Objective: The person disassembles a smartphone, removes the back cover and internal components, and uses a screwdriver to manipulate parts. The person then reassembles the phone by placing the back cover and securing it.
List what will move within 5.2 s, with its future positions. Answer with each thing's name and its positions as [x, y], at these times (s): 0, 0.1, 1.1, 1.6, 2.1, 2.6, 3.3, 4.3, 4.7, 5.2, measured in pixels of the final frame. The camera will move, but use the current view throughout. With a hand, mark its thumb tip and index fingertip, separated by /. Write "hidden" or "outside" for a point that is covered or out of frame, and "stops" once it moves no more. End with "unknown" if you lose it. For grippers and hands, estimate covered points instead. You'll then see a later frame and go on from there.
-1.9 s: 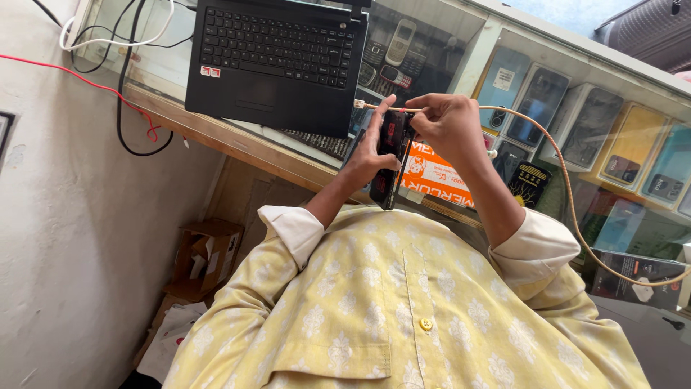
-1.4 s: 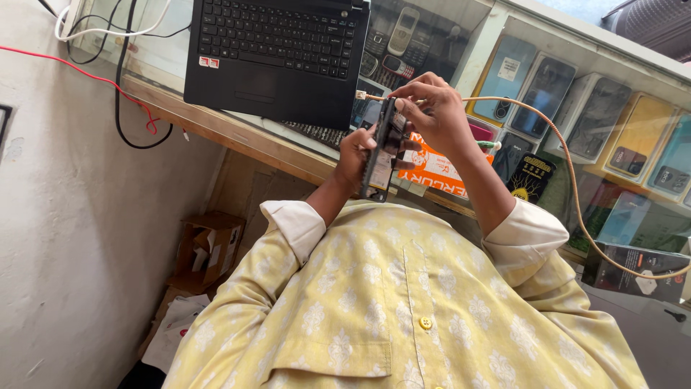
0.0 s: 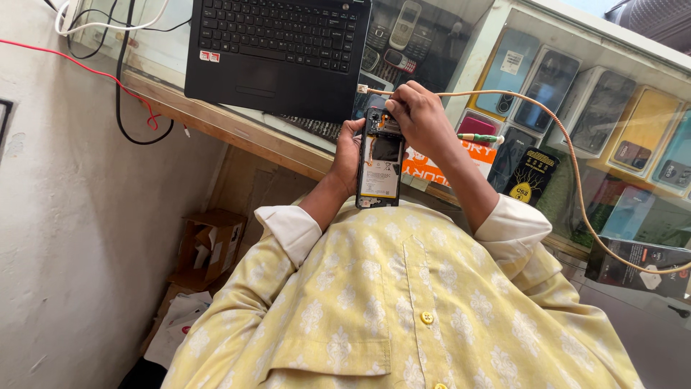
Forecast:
smartphone with exposed battery: [380, 158] [380, 158] [378, 172] [381, 115] [373, 118] [372, 121] [382, 138] [385, 140] [385, 136] [376, 130]
left hand: [360, 119]/[399, 126] [360, 111]/[398, 127] [370, 119]/[399, 121] [334, 95]/[383, 75] [378, 102]/[355, 85] [381, 103]/[350, 84] [398, 122]/[366, 88] [391, 123]/[365, 90] [389, 118]/[366, 88] [384, 110]/[363, 84]
right hand: [388, 102]/[398, 105] [388, 100]/[398, 105] [413, 167]/[394, 147] [414, 127]/[415, 117] [409, 144]/[398, 125] [409, 165]/[400, 141] [405, 149]/[398, 130] [399, 123]/[396, 112] [400, 119]/[400, 110] [392, 122]/[389, 104]

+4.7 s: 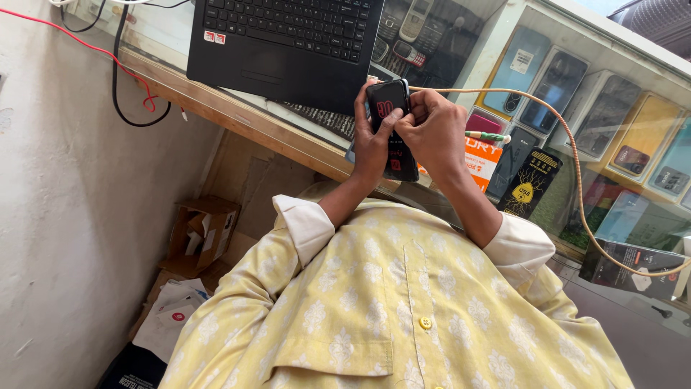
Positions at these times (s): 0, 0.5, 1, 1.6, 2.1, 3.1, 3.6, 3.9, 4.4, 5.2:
smartphone with exposed battery: [392, 130] [383, 123] [365, 123] [359, 126] [361, 130] [367, 137] [366, 135] [361, 132] [358, 132] [377, 129]
black plastic inner phone frame: hidden [396, 122] [395, 114] [401, 116] [397, 123] [396, 126] [394, 125] [399, 123] [449, 120] [475, 114]
left hand: [397, 111]/[374, 79] [392, 103]/[371, 75] [353, 95]/[397, 89] [349, 103]/[365, 79] [354, 105]/[373, 86] [368, 118]/[388, 105] [371, 114]/[396, 107] [357, 109]/[368, 81] [342, 109]/[373, 78] [368, 116]/[385, 59]
right hand: [408, 113]/[408, 104] [401, 116]/[399, 97] [402, 126]/[402, 114] [409, 134]/[416, 111] [384, 159]/[395, 138] [382, 169]/[390, 159] [385, 169]/[382, 159] [396, 162]/[389, 144] [469, 144]/[477, 120] [462, 159]/[454, 145]

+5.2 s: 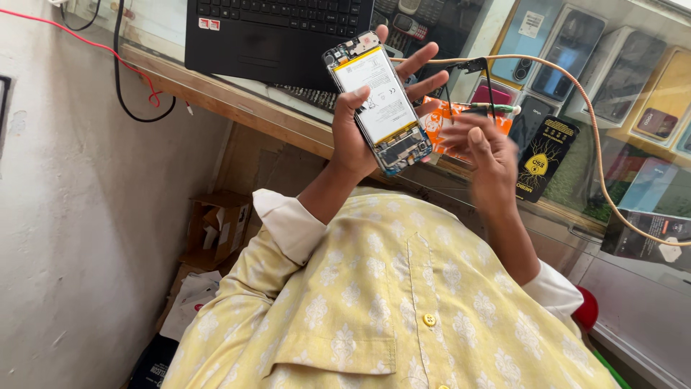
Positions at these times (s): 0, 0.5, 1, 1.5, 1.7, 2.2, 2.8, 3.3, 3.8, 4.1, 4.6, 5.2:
smartphone with exposed battery: [377, 104] [445, 112] [440, 157] [449, 127] [449, 128] [450, 127] [458, 118] [450, 125] [448, 139] [450, 134] [446, 149] [446, 160]
left hand: [365, 89]/[382, 29] [343, 96]/[396, 64] [450, 126]/[456, 113] [445, 125]/[442, 107] [444, 127]/[441, 107] [445, 127]/[441, 106] [447, 131]/[447, 109] [441, 127]/[439, 109] [444, 136]/[441, 119] [444, 138]/[442, 120] [444, 133]/[443, 121] [445, 132]/[450, 123]
right hand: [470, 132]/[460, 119] [515, 105]/[501, 98] [490, 105]/[471, 89] [473, 125]/[465, 113] [473, 125]/[465, 109] [476, 124]/[465, 102] [477, 123]/[469, 106] [478, 127]/[465, 101] [467, 133]/[471, 109] [461, 129]/[470, 105] [478, 135]/[478, 108] [487, 134]/[477, 124]

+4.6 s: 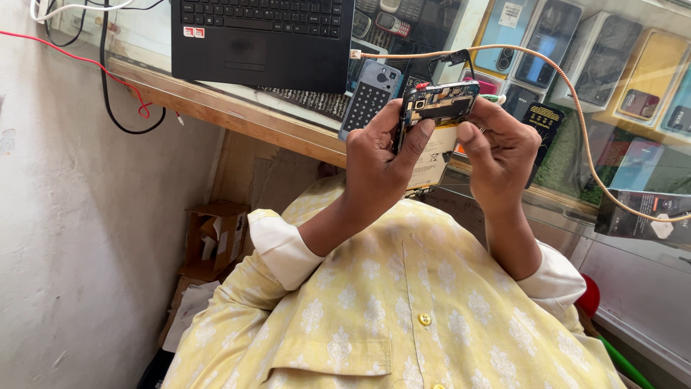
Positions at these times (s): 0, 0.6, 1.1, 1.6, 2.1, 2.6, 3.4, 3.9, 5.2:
smartphone with exposed battery: [434, 138] [434, 149] [435, 152] [435, 155] [424, 158] [418, 158] [418, 150] [398, 148] [173, 163]
red charging cable with white plug: [90, 61] [90, 61] [90, 61] [90, 61] [90, 61] [90, 61] [90, 61] [90, 61] [55, 74]
left hand: [430, 121]/[429, 111] [431, 121]/[435, 112] [435, 127]/[436, 120] [433, 131]/[432, 122] [429, 130]/[428, 109] [436, 133]/[427, 113] [427, 120]/[421, 110] [391, 110]/[394, 105] [121, 144]/[155, 116]
right hand: [464, 122]/[463, 96] [473, 121]/[463, 112] [466, 126]/[464, 120] [462, 130]/[460, 128] [462, 132]/[453, 123] [450, 138]/[441, 131] [445, 113]/[439, 115] [414, 100]/[412, 113] [49, 66]/[42, 28]

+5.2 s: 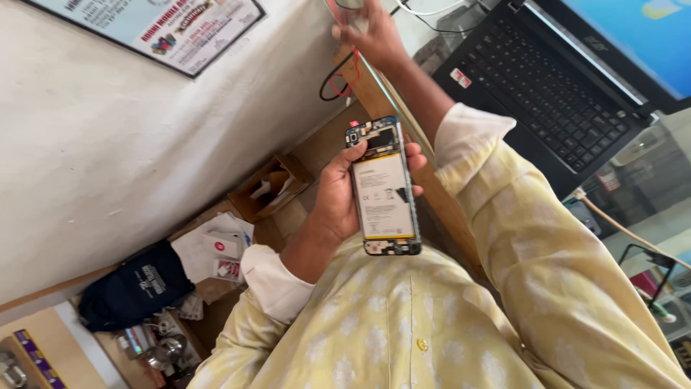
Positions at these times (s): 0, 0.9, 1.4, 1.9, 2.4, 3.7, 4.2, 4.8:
smartphone with exposed battery: [382, 186] [535, 221] [573, 218] [588, 208] [566, 206] [557, 215] [542, 212] [569, 230]
red charging cable with white plug: [348, 49] [376, 112] [432, 134] outside outside outside outside outside
left hand: [359, 144]/[397, 139] [550, 177]/[589, 175] [579, 155]/[625, 163] [626, 151]/[647, 176] [606, 164]/[610, 178] [585, 163]/[596, 173] [568, 167]/[580, 181] [592, 171]/[627, 202]
right hand: [325, 20]/outside [443, 287]/[444, 284] [527, 344]/[524, 331] [655, 332]/[672, 329] [560, 271]/[579, 259] [536, 291]/[575, 291] [527, 283]/[555, 283] [517, 292]/[545, 293]

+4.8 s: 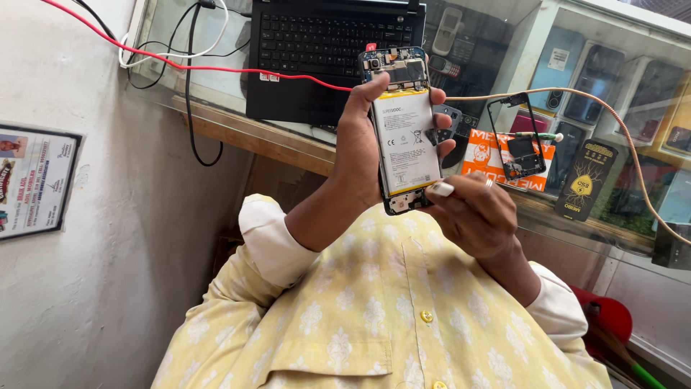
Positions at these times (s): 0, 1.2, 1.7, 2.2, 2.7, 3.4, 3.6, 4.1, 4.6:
smartphone with exposed battery: [404, 130] [432, 156] [407, 162] [403, 174] [401, 171] [378, 142] [371, 123] [372, 94] [349, 95]
red charging cable with white plug: [250, 70] [259, 88] [261, 75] [258, 98] [256, 96] [256, 84] [254, 85] [254, 93] [250, 96]
left hand: [377, 77]/[421, 79] [425, 196]/[440, 116] [359, 131]/[408, 126] [416, 166]/[421, 154] [414, 157]/[420, 151] [377, 111]/[392, 93] [360, 89]/[377, 63] [385, 108]/[390, 55] [368, 103]/[363, 50]
right hand: [417, 204]/[429, 189] [447, 149]/[439, 120] [443, 158]/[439, 129] [425, 168]/[425, 149] [420, 170]/[426, 144] [457, 145]/[444, 124] [436, 165]/[422, 149] [448, 152]/[437, 138] [409, 164]/[416, 149]

